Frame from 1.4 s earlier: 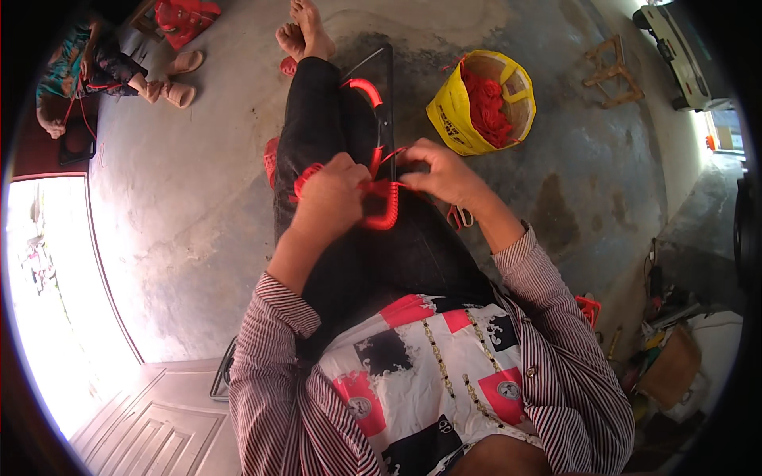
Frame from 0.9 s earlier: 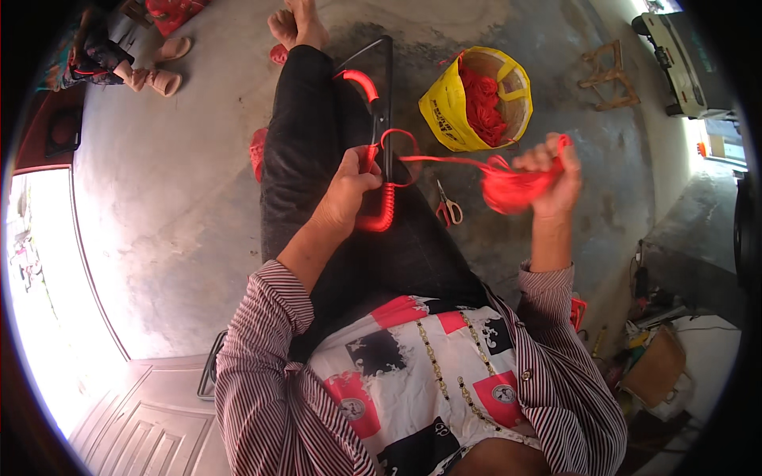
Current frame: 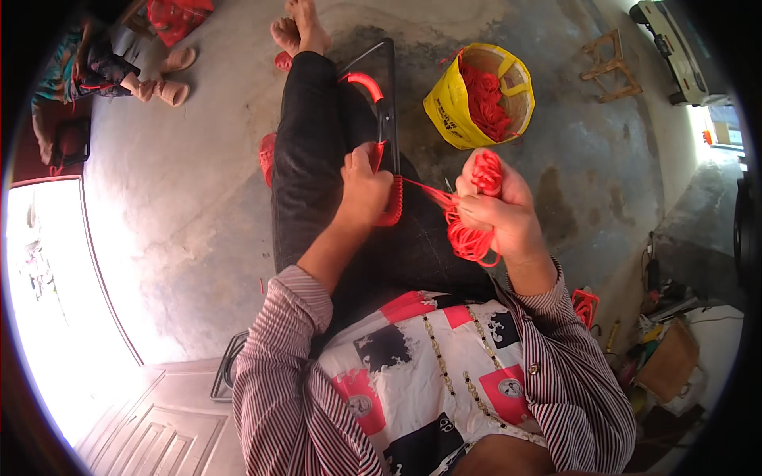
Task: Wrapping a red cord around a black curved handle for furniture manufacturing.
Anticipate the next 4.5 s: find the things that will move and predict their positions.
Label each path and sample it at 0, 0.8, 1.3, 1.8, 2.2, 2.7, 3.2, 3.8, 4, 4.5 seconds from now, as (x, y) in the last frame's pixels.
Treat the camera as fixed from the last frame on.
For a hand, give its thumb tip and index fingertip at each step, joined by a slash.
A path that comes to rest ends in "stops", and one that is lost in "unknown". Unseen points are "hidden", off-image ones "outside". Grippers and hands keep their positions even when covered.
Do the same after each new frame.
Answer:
red cord bundle: (479, 208) (394, 172) (597, 275) (450, 228) (406, 189) (433, 173) (464, 154) (610, 282) (483, 172) (374, 164)
left hand: (386, 170)/(383, 147) (365, 136)/(374, 156) (378, 161)/(389, 156) (441, 213)/(448, 174) (413, 184)/(417, 151) (364, 178)/(373, 167) (381, 168)/(384, 151) (392, 163)/(391, 134) (378, 151)/(369, 151) (368, 143)/(367, 156)
right hand: (472, 211)/(472, 190) (417, 178)/(417, 148) (632, 250)/(623, 210) (461, 191)/(438, 200) (439, 173)/(417, 197) (401, 176)/(398, 160) (495, 157)/(489, 149) (645, 278)/(640, 242) (491, 186)/(485, 157) (398, 170)/(396, 148)

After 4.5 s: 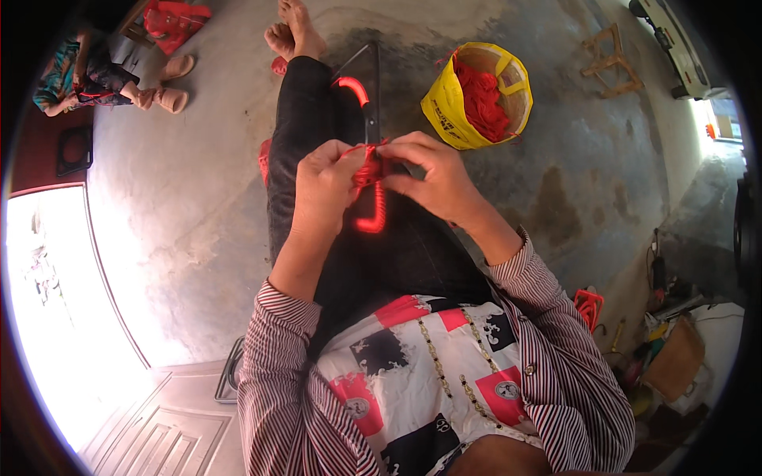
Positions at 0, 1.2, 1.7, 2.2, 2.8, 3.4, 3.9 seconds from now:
red cord bundle: (366, 169) (441, 200) (390, 168) (454, 160) (585, 252) (367, 166) (598, 198)
left hand: (358, 148)/(359, 161) (435, 215)/(433, 191) (364, 178)/(365, 165) (375, 168)/(380, 149) (381, 156)/(381, 141) (354, 140)/(358, 152) (366, 140)/(368, 140)
right hand: (390, 174)/(387, 152) (449, 185)/(415, 198) (393, 179)/(390, 161) (520, 153)/(501, 147) (588, 266)/(599, 229) (390, 169)/(386, 151) (629, 175)/(612, 183)

